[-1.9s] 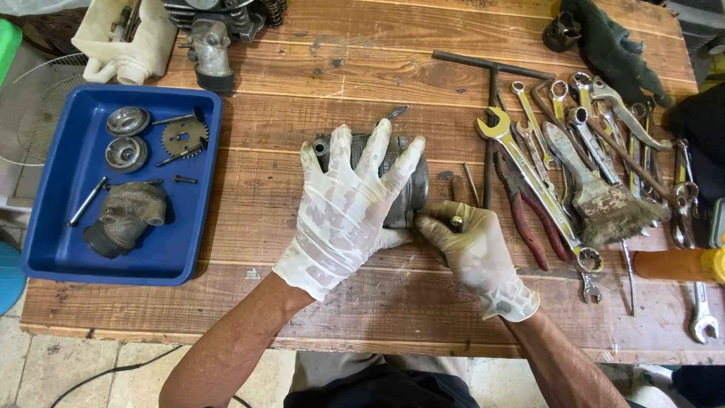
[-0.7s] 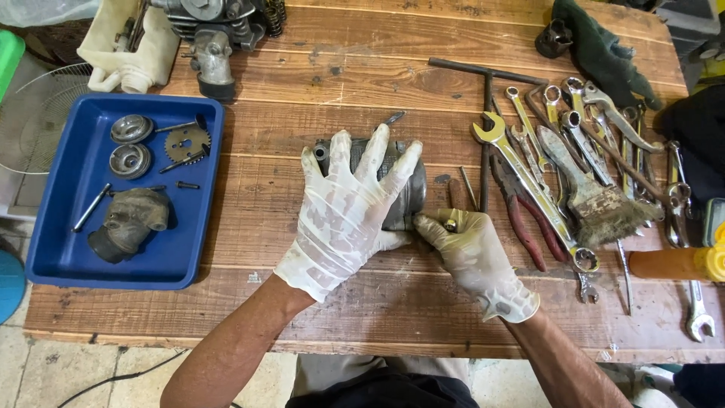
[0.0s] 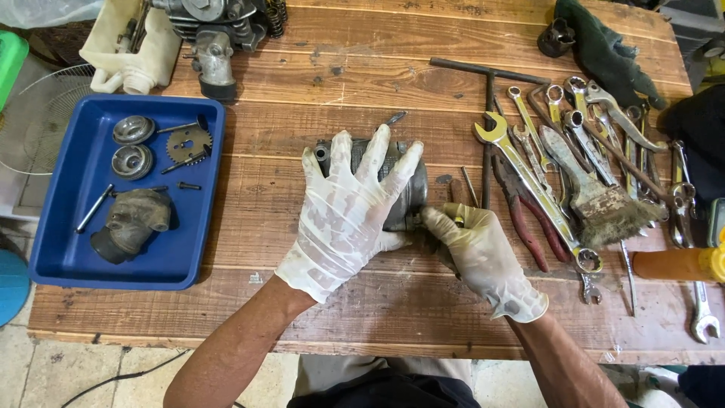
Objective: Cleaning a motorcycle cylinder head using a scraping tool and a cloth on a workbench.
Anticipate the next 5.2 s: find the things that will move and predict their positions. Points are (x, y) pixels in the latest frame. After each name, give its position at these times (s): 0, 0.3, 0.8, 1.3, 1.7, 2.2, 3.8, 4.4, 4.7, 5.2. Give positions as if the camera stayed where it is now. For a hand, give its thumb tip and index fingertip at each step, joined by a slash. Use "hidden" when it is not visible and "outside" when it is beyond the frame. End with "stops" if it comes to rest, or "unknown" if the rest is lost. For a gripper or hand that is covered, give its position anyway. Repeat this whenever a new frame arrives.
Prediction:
small combination wrench: (450, 221) (448, 222) (448, 225) (449, 225) (448, 224) (493, 250) (648, 264) (436, 171) (431, 173) (437, 181)
grey elbow intake pipe: (133, 223) (133, 223) (133, 223) (133, 223) (133, 223) (133, 223) hidden (89, 233) stops
left hand: (399, 247)/(419, 144) (401, 247)/(419, 145) (402, 247)/(420, 145) (403, 246)/(420, 145) (404, 247)/(419, 146) (417, 237)/(440, 219) unknown
right hand: (423, 215)/(417, 222) (417, 224)/(413, 217) (418, 217)/(403, 222) (417, 225)/(409, 228) (417, 224)/(407, 222) (449, 246)/(452, 228) (629, 275)/(622, 234) (409, 210)/(411, 140) (400, 228)/(388, 179) (398, 229)/(397, 185)

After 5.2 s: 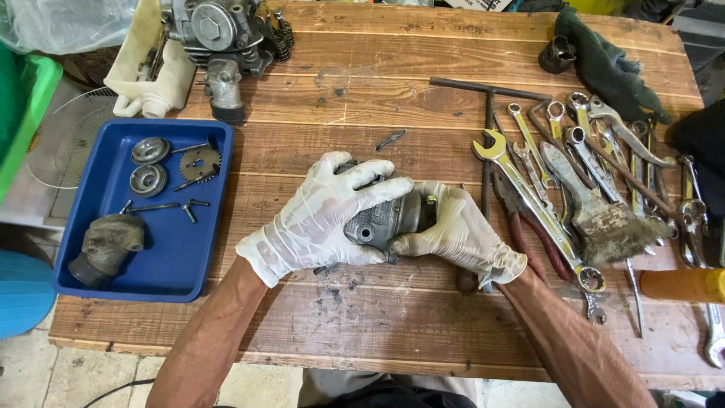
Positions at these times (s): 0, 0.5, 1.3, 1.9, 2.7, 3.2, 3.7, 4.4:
grey metal cylinder head: (365, 211) (364, 216) (356, 212) (356, 212) (356, 212) (339, 217) (328, 215) (372, 224)
round metal side cover: (412, 215) (433, 230) (458, 277) (284, 316) (159, 254) stops
small combination wrench: (432, 201) (465, 217) (504, 264) (342, 323) (452, 276) (447, 293) (434, 296) (431, 252)
left hand: (384, 260)/(407, 183) (380, 260)/(405, 184) (439, 362)/(440, 262) (301, 353)/(283, 287) (329, 263)/(299, 187) (313, 219)/(318, 162) (308, 212)/(310, 156) (336, 252)/(302, 171)
right hand: (392, 248)/(393, 204) (429, 260)/(431, 213) (424, 296)/(417, 237) (311, 386)/(294, 289) (442, 265)/(426, 240) (438, 280)/(420, 255) (423, 284)/(404, 266) (403, 268)/(409, 228)

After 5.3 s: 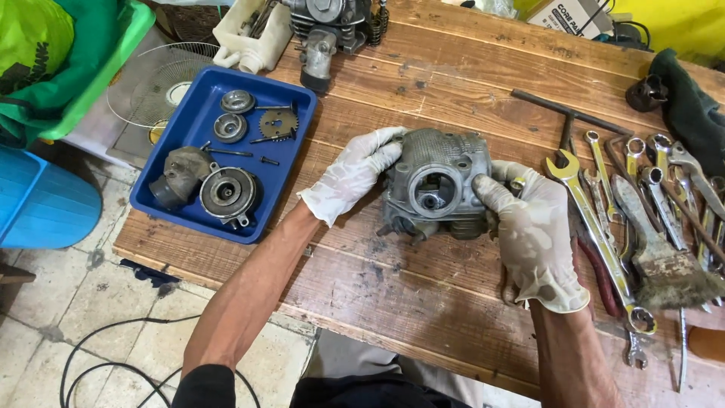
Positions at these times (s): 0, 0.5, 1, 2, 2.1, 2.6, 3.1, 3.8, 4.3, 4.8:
grey metal cylinder head: (437, 184) (441, 200) (438, 200) (403, 190) (404, 190) (397, 204) (396, 213) (417, 188) (412, 193) (419, 215)
small combination wrench: (515, 185) (512, 189) (517, 225) (474, 273) (472, 274) (452, 291) (441, 300) (458, 279) (444, 279) (459, 303)
left hand: (411, 147)/(419, 128) (415, 217)/(399, 191) (406, 236)/(401, 195) (378, 215)/(377, 173) (377, 215)/(375, 175) (375, 224)/(373, 185) (367, 225)/(375, 189) (403, 198)/(400, 150) (397, 191)/(399, 153) (379, 221)/(415, 172)
right hand: (472, 178)/(479, 165) (477, 180)/(481, 155) (492, 237)/(495, 202) (445, 254)/(456, 228) (443, 255)/(455, 228) (422, 281)/(442, 247) (416, 292)/(437, 255) (424, 270)/(449, 226) (414, 275)/(436, 234) (440, 290)/(439, 261)

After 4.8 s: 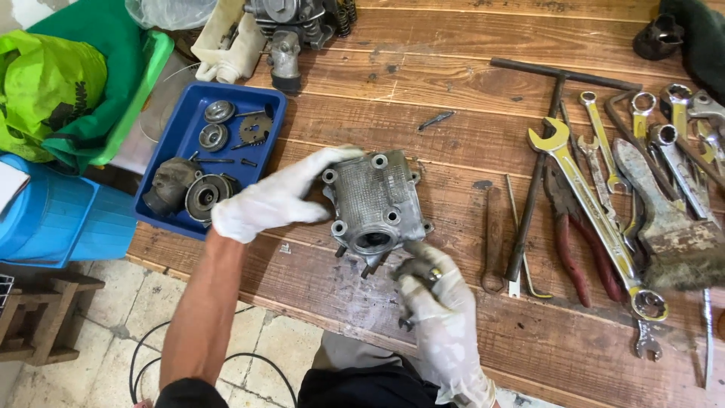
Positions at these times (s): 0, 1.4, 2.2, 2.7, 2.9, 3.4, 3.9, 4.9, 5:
grey metal cylinder head: (374, 204) (365, 187) (368, 176) (374, 200) (370, 199) (364, 207) (357, 232) (364, 266) (364, 266)
small combination wrench: (423, 292) (433, 245) (438, 230) (443, 240) (438, 206) hidden hidden hidden hidden
left hand: (322, 213)/(363, 161) (362, 200)/(361, 116) (371, 181)/(354, 113) (387, 222)/(333, 132) (379, 249)/(326, 139) (307, 190)/(304, 148) (302, 270)/(291, 249) (333, 258)/(348, 205) (332, 274)/(340, 204)
right hand: (401, 279)/(402, 250) (398, 243)/(410, 209) (398, 220)/(417, 187) (406, 227)/(426, 196) (391, 202)/(411, 186) (404, 163)/(407, 169) (411, 193)/(440, 219) (398, 253)/(422, 258) (397, 249)/(422, 259)

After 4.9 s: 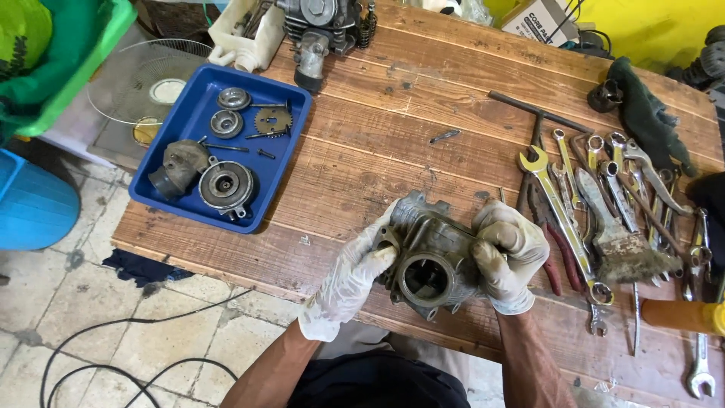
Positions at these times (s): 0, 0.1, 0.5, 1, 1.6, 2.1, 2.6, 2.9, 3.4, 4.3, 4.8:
grey metal cylinder head: (434, 256) (434, 256) (431, 260) (434, 266) (436, 259) (471, 260) (471, 261) (456, 250) (435, 216) (434, 205) (441, 187)
small combination wrench: hidden hidden hidden hidden hidden hidden hidden hidden hidden (526, 174) (494, 236)
left hand: (419, 247)/(413, 204) (418, 260)/(402, 202) (413, 275)/(398, 220) (399, 256)/(397, 225) (388, 241)/(398, 223) (434, 264)/(430, 235) (437, 264)/(432, 237) (414, 246)/(410, 221) (412, 227)/(406, 176) (454, 233)/(442, 156) (488, 181)/(442, 156)
right hand: (470, 245)/(478, 251) (471, 242)/(479, 252) (469, 258)/(478, 270) (487, 252)/(484, 258) (491, 242)/(489, 255) (523, 223)/(508, 244) (523, 223)/(506, 242) (507, 213)/(498, 233) (471, 182)/(468, 198) (504, 176)/(506, 150) (469, 229)/(475, 219)

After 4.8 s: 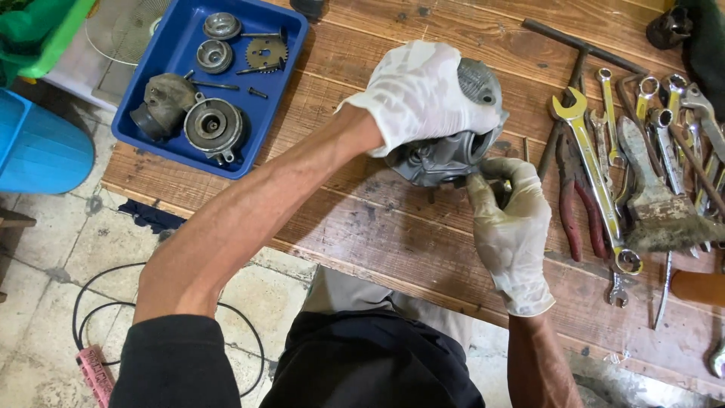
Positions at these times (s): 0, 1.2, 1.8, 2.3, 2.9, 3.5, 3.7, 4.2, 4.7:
grey metal cylinder head: (447, 127) (427, 77) (438, 67) (439, 80) (426, 132) (426, 144) (427, 139) (420, 132) (420, 137)
small combination wrench: (505, 187) (518, 130) (503, 154) (451, 181) (436, 237) (515, 226) (499, 224) (524, 167) (482, 166)
left hand: (504, 118)/(452, 89) (476, 17)/(442, 47) (479, 10)/(443, 44) (486, 35)/(443, 57) (453, 154)/(451, 69) (439, 140)/(443, 80) (427, 153)/(426, 72) (426, 188)/(419, 96) (428, 182)/(422, 95)
right hand: (477, 178)/(485, 166) (483, 114)/(493, 82) (461, 131)/(481, 108) (433, 148)/(433, 130) (413, 234)/(418, 212) (497, 210)/(499, 184) (490, 205)/(496, 177) (540, 143)/(554, 110) (487, 131)/(489, 112)

